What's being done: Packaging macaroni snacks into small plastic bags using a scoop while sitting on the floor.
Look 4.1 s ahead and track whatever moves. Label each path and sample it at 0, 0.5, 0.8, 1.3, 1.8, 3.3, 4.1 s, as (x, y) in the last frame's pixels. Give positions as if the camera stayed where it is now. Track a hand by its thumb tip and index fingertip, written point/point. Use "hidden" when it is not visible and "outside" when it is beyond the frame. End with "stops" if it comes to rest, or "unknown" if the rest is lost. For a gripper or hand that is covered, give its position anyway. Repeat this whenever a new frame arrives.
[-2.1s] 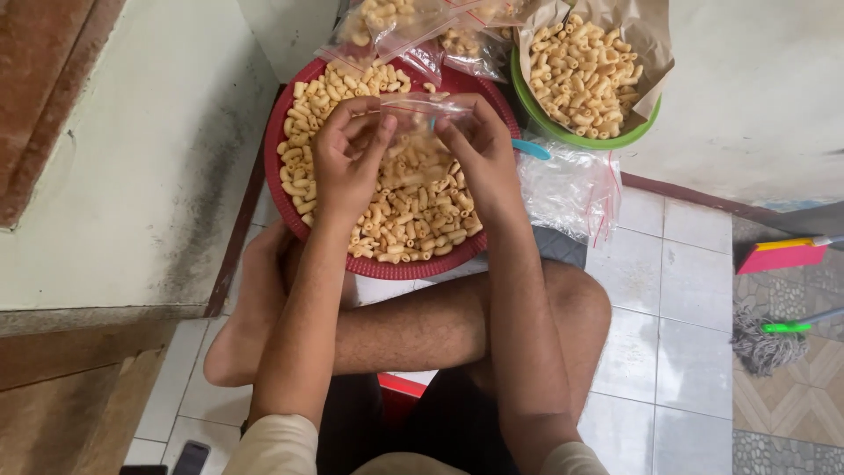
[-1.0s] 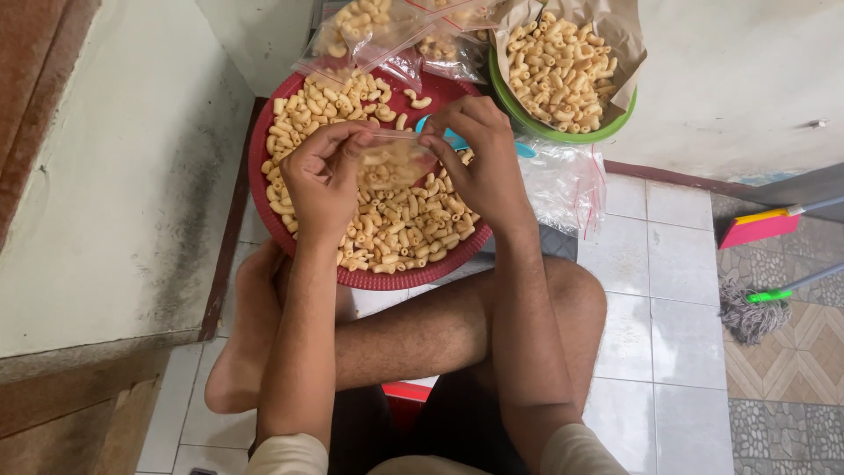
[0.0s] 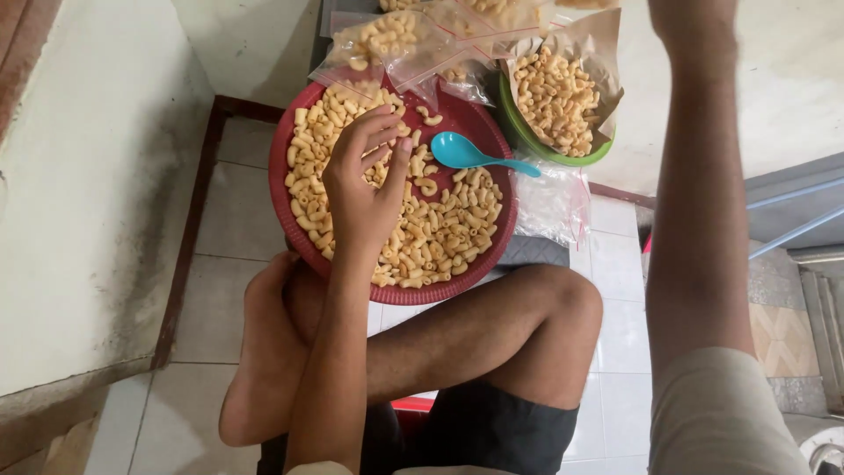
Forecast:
small clear zip bag: hidden hidden hidden hidden hidden (625, 196) (462, 180)
left hand: (409, 137)/(398, 119) (453, 198)/(448, 178) (458, 197)/(451, 175) (459, 197)/(456, 174) (457, 201)/(455, 180) (461, 199)/(459, 180) (459, 177)/(464, 154)
right hand: (597, 8)/outside (603, 166)/(597, 148) (572, 229)/(595, 209) (577, 221)/(596, 203) (602, 212)/(609, 200) (664, 209)/(640, 206) (506, 176)/(486, 178)

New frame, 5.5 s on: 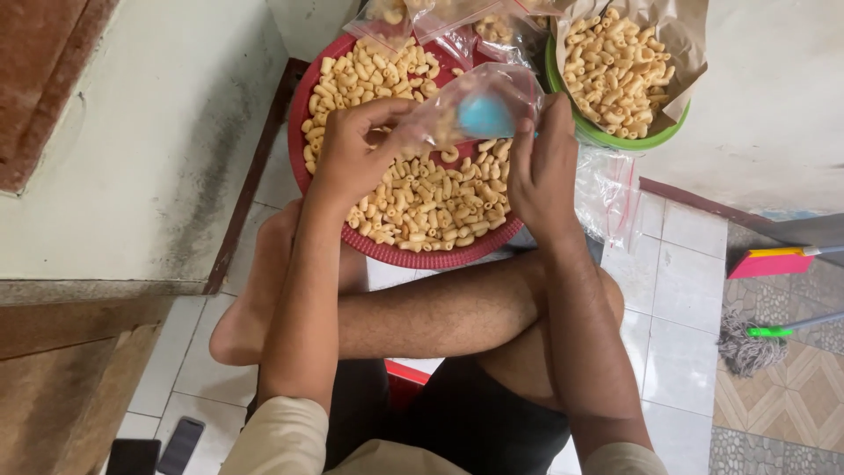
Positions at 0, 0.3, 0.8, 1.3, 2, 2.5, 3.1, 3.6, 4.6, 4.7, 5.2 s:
blue plastic scoop: (498, 123) (498, 123) (498, 123) (498, 123) (498, 123) (500, 121) (462, 125) (465, 84) (484, 99) (486, 80) (508, 89)
small clear zip bag: (468, 111) (441, 106) (425, 126) (414, 125) (435, 128) (402, 114) (381, 135) (400, 148) (394, 133) (399, 133) (391, 118)
left hand: (415, 125)/(417, 111) (379, 94)/(396, 88) (370, 85)/(385, 114) (355, 86)/(373, 124) (440, 125)/(435, 81) (437, 137)/(397, 68) (391, 112)/(407, 91) (430, 125)/(429, 125) (423, 125)/(415, 96) (423, 128)/(409, 96) (422, 122)/(412, 88)
right hand: (531, 116)/(524, 116) (507, 116)/(493, 113) (472, 129)/(470, 140) (467, 131)/(463, 144) (474, 122)/(474, 133) (527, 126)/(526, 122) (483, 136)/(475, 114) (502, 116)/(495, 84) (518, 122)/(505, 102) (522, 111)/(514, 85) (536, 108)/(534, 85)

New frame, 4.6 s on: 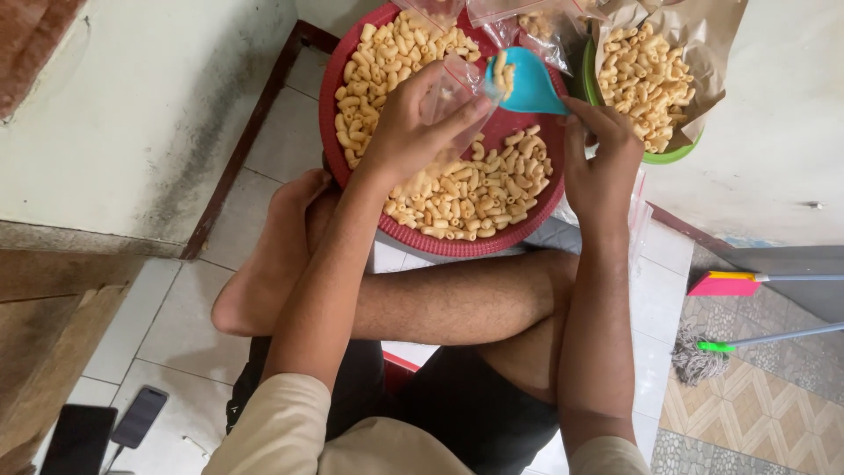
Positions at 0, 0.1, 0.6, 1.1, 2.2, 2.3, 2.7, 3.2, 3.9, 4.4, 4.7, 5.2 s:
blue plastic scoop: (543, 94) (554, 75) (561, 87) (486, 119) (553, 58) (554, 71) (509, 75) (526, 88) (544, 52) (552, 92) (513, 111) (530, 95)
small clear zip bag: (451, 112) (453, 113) (457, 95) (446, 76) (450, 91) (447, 79) (439, 61) (442, 68) (454, 86) (453, 73) (443, 66) (445, 75)
left hand: (487, 109)/(477, 78) (486, 112)/(466, 76) (492, 106)/(482, 68) (471, 92)/(460, 44) (481, 96)/(472, 62) (476, 92)/(465, 48) (468, 82)/(448, 19) (473, 86)/(453, 27) (485, 100)/(471, 51) (477, 93)/(461, 35) (472, 87)/(454, 28) (477, 90)/(459, 34)
right hand: (573, 123)/(563, 100) (582, 112)/(581, 84) (585, 112)/(588, 89) (511, 131)/(498, 114) (584, 107)/(580, 74) (581, 108)/(579, 80) (528, 94)/(527, 73) (556, 114)/(550, 92) (580, 118)/(581, 72) (573, 117)/(576, 92) (541, 129)/(534, 109) (567, 117)/(557, 102)

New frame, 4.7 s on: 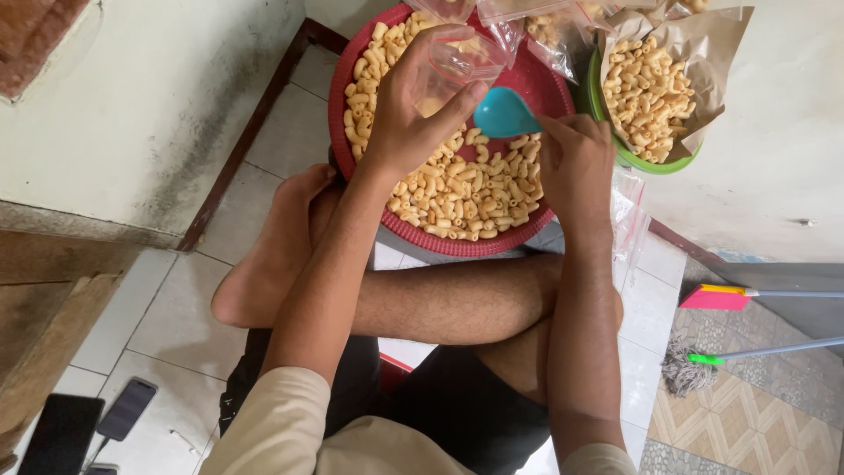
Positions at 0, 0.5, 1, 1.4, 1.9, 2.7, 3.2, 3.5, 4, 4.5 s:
blue plastic scoop: (518, 119) (539, 104) (589, 66) (544, 104) (482, 166) (498, 149) (543, 132) (531, 140) stops
small clear zip bag: (456, 71) (448, 80) (472, 97) (426, 49) (412, 50) (434, 70) (432, 76) (440, 79) (499, 106) (466, 80)
left hand: (483, 93)/(468, 35) (488, 96)/(473, 41) (507, 116)/(500, 69) (459, 71)/(437, 14) (436, 51)/(408, 8) (443, 64)/(418, 14) (433, 60)/(419, 16) (406, 60)/(418, 103) (444, 94)/(499, 44) (452, 62)/(474, 56)
right hand: (545, 138)/(539, 118) (573, 127)/(563, 112) (618, 118)/(619, 86) (572, 128)/(567, 104) (513, 185)/(501, 162) (527, 162)/(521, 146) (566, 151)/(565, 134) (560, 160)/(565, 145) (495, 163)/(497, 128) (522, 123)/(547, 76)

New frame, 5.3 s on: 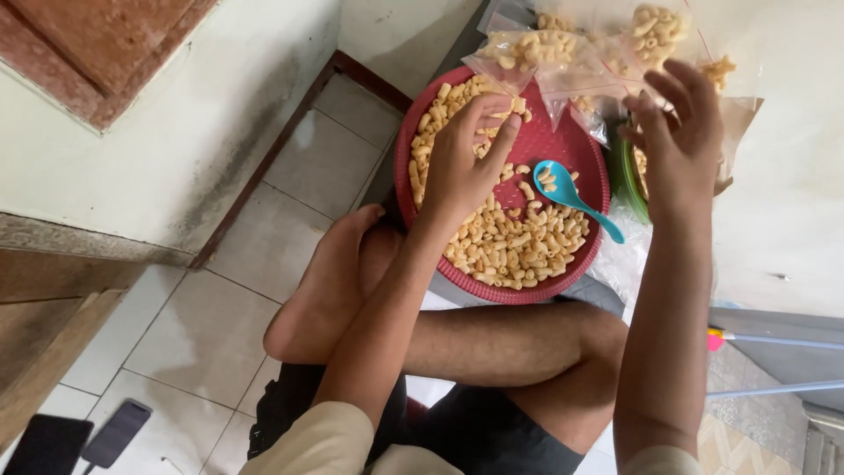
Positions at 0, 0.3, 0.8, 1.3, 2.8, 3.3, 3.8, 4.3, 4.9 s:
small clear zip bag: hidden hidden hidden hidden (566, 214) (558, 210) (590, 186) (577, 190) (568, 217)
left hand: (517, 124)/(510, 105) (527, 142)/(519, 120) (563, 177)/(559, 155) (576, 192)/(569, 165) (562, 227)/(578, 170) (527, 219)/(574, 167) (571, 201)/(557, 116) (532, 143)/(524, 136) (564, 217)/(583, 160)
right hand: (638, 103)/(665, 65) (661, 253)/(668, 233) (615, 281)/(652, 268) (671, 270)/(692, 278) (594, 214)/(619, 195) (572, 250)/(598, 196) (609, 220)/(653, 183) (661, 197)/(629, 184) (611, 221)/(607, 212)

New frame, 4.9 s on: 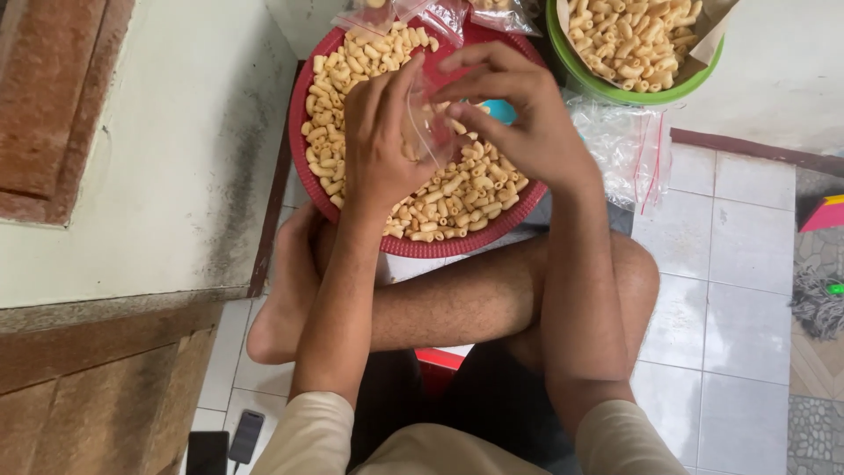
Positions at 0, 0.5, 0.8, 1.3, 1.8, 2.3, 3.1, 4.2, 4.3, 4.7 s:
blue plastic scoop: (508, 115) (499, 113) (496, 114) (517, 80) (477, 109) (432, 139) (473, 85) (502, 104) (479, 123) (472, 118)
small clear zip bag: (427, 129) (400, 121) (405, 117) (415, 116) (412, 117) (407, 131) (396, 113) (334, 106) (335, 106) (359, 108)
left hand: (463, 126)/(417, 60) (457, 124)/(396, 53) (468, 135)/(399, 52) (467, 131)/(401, 49) (467, 130)/(403, 53) (472, 143)/(415, 65) (437, 113)/(383, 65) (371, 106)/(326, 53) (374, 112)/(326, 49) (409, 123)/(366, 52)
right hand: (445, 115)/(438, 107) (513, 121)/(519, 108) (519, 134)/(530, 118) (538, 108)/(558, 93) (495, 136)/(510, 113) (445, 154)/(464, 152) (498, 113)/(516, 96) (533, 116)/(526, 96) (512, 134)/(500, 112) (504, 117)/(501, 107)

